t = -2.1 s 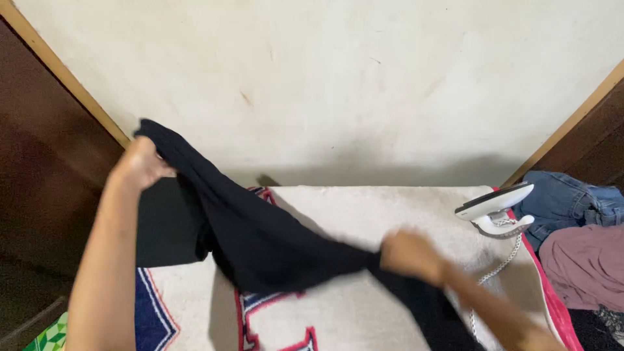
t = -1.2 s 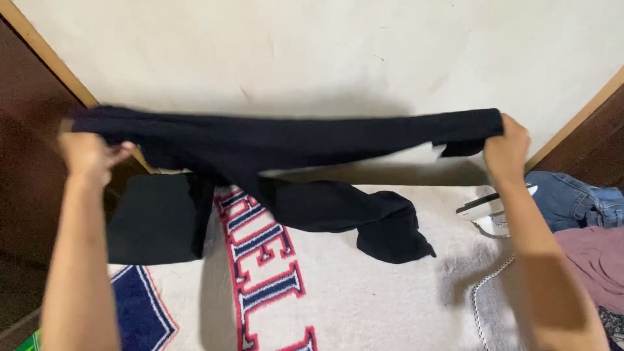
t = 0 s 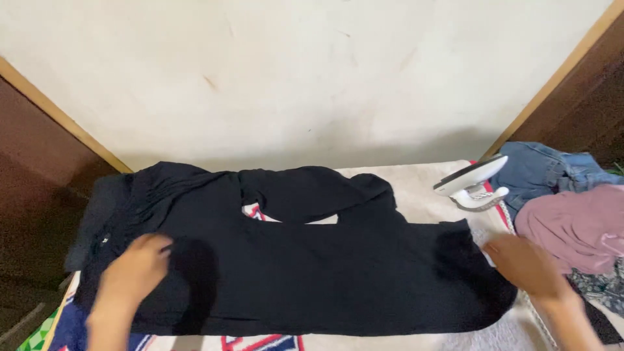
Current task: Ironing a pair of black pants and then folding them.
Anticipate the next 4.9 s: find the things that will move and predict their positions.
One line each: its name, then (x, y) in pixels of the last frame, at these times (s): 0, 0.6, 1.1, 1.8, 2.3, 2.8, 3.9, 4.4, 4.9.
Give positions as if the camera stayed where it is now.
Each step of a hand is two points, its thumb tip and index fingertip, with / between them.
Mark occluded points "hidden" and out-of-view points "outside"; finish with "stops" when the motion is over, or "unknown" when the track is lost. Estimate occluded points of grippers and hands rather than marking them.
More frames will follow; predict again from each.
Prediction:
black pants: (268, 253) (261, 241) (262, 247) (260, 242) (270, 240) stops
white clothes iron: (472, 183) (472, 183) (472, 183) (472, 183) (472, 183) (471, 167) (441, 260) (498, 246) (519, 276)
left hand: (160, 263)/(164, 248) (372, 195)/(357, 164) (404, 196)/(400, 173) (476, 230)/(476, 220) (482, 228)/(493, 219) (411, 251)/(414, 243) (390, 269)/(385, 239) (411, 274)/(407, 236) (452, 281)/(444, 245)
right hand: (485, 257)/(482, 253) (448, 226)/(456, 221) (476, 231)/(470, 234) (477, 294)/(486, 279) (526, 295)/(539, 285) (478, 184)/(479, 184) (425, 254)/(420, 238) (489, 232)/(484, 217) (502, 262)/(497, 240)

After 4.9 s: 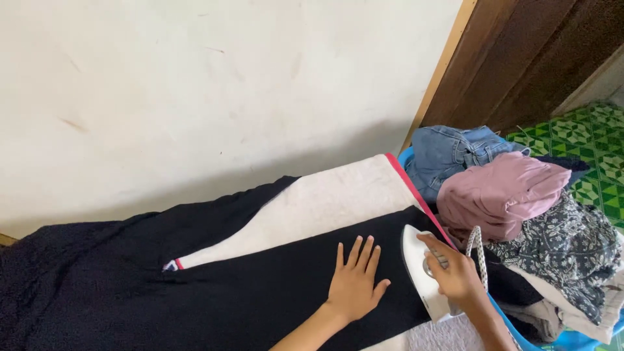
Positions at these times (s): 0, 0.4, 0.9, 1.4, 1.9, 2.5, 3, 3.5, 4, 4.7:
white clothes iron: (429, 274) (408, 234) (423, 279) (418, 260) (331, 283) (329, 277) (325, 294) (322, 300) (375, 284) (402, 257)
left hand: (387, 283)/(375, 248) (379, 273)/(373, 247) (380, 274)/(372, 247) (316, 251)/(318, 245) (301, 275)/(298, 261) (289, 273)/(291, 263) (280, 273)/(281, 262) (272, 272)/(272, 264) (306, 278)/(301, 262) (302, 276)/(300, 263)
right hand: (426, 253)/(419, 232) (404, 219)/(400, 200) (418, 264)/(412, 238) (424, 263)/(430, 234) (341, 282)/(342, 248) (336, 269)/(333, 236) (332, 296)/(316, 270) (326, 303)/(306, 277) (381, 286)/(371, 259) (400, 250)/(397, 223)

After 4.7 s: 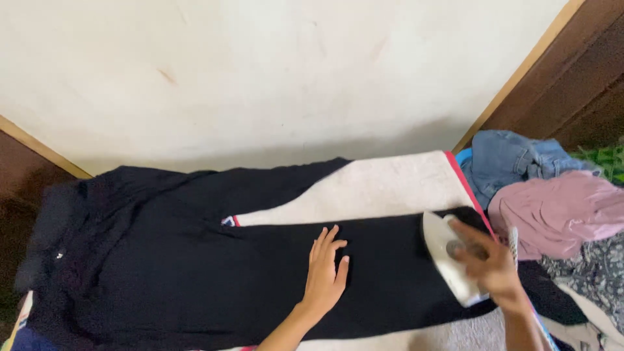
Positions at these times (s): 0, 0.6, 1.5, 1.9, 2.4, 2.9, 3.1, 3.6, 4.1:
white clothes iron: (454, 257) (321, 267) (232, 244) (332, 259) (304, 262) (285, 282) (358, 299) (227, 301) (302, 307)
left hand: (346, 259)/(345, 246) (258, 257)/(248, 244) (218, 268)/(195, 254) (248, 344)/(250, 320) outside (214, 298)/(208, 305) (197, 289)/(196, 294) (92, 304)/(36, 332) (48, 321)/(38, 320)
right hand: (450, 251)/(450, 223) (323, 265)/(310, 232) (221, 242)/(213, 223) (326, 254)/(315, 236) (300, 265)/(291, 248) (281, 287)/(268, 269) (354, 305)/(337, 288) (218, 307)/(207, 287) (294, 319)/(282, 301)

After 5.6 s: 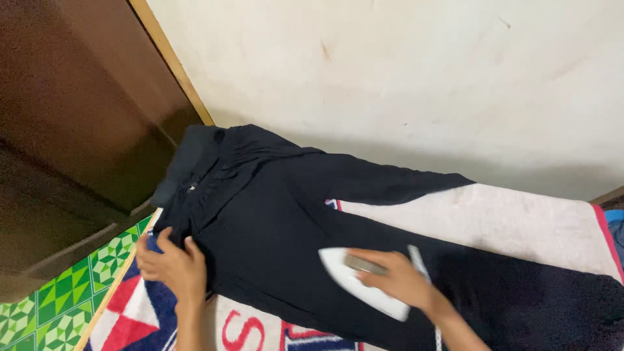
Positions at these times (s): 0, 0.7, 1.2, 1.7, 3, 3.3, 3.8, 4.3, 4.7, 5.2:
white clothes iron: (364, 280) (414, 293) (322, 227) (346, 294) (296, 223) (335, 251) (401, 277) (307, 228) (313, 295) (400, 296)
left hand: (190, 240)/(170, 231) (305, 245)/(306, 235) (289, 238)/(291, 233) (283, 238)/(287, 228) (258, 230)/(267, 222) (267, 230)/(271, 223) (274, 231)/(274, 222) (267, 229)/(270, 221) (243, 228)/(256, 221) (323, 208)/(312, 186)
right hand: (358, 277)/(349, 252) (403, 280)/(398, 263) (312, 215)/(310, 200) (341, 301)/(330, 278) (285, 216)/(282, 201) (325, 239)/(322, 220) (398, 279)/(387, 252) (301, 227)/(286, 204) (311, 312)/(282, 293) (398, 307)/(384, 278)

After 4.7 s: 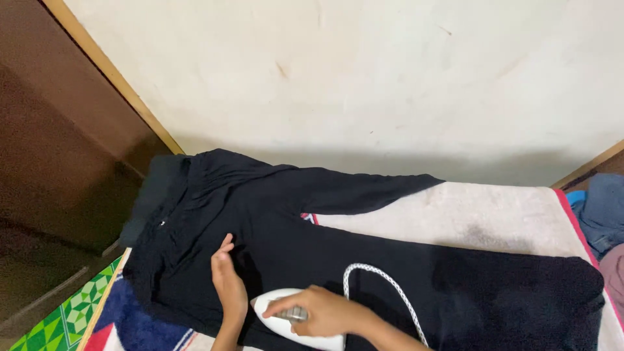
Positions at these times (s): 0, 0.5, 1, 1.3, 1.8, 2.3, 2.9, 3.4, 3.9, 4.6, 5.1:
black pants: (308, 246) (308, 246) (308, 246) (308, 246) (308, 246) (308, 246) (308, 246) (312, 256) (315, 260) (295, 268) (300, 262)
white clothes iron: (297, 317) (385, 304) (366, 282) (348, 269) (443, 291) outside (613, 204) (576, 213) (597, 216) stops
left hand: (221, 253)/(234, 244) (303, 222)/(290, 202) (307, 227)/(287, 203) (306, 229)/(294, 209) (305, 231)/(299, 209) (320, 238)/(323, 219) (312, 234)/(305, 231) (308, 227)/(301, 227) (295, 231)/(298, 215) (270, 258)/(284, 250) (251, 287)/(269, 278)
right hand: (298, 333)/(267, 317) (386, 315)/(369, 287) (367, 286)/(352, 259) (347, 273)/(331, 249) (438, 294)/(438, 260) (606, 330)/outside (603, 230)/(618, 222) (556, 239)/(579, 231) (497, 277)/(509, 259) (405, 216)/(411, 184) (492, 174)/(487, 168)

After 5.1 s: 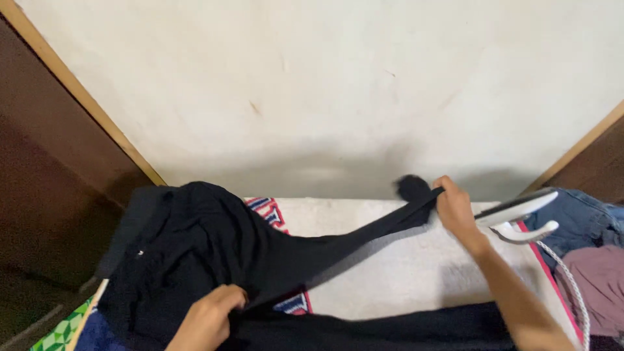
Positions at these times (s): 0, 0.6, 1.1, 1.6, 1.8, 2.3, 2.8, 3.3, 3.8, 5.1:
black pants: (273, 288) (278, 301) (297, 310) (297, 326) (298, 327) (304, 318) (315, 319) (315, 289) (313, 288) (304, 290)
white clothes iron: (517, 216) (517, 216) (517, 216) (517, 216) (517, 216) (517, 216) (517, 216) (517, 216) (517, 216) (484, 256)
left hand: (225, 316)/(242, 306) (221, 289)/(230, 283) (231, 347)/(243, 332) outside/(239, 348) outside (257, 289)/(266, 262) (199, 276)/(195, 272) (242, 243)/(242, 226) (272, 319)/(276, 298) (372, 283)/(378, 269)
right hand: (441, 193)/(436, 188) (474, 223)/(466, 213) (525, 307)/(519, 299) outside/(539, 338) (530, 325)/(524, 316) (466, 246)/(454, 225) (597, 298)/(590, 289) (507, 263)/(514, 261) (514, 328)/(535, 334) (491, 241)/(500, 214)

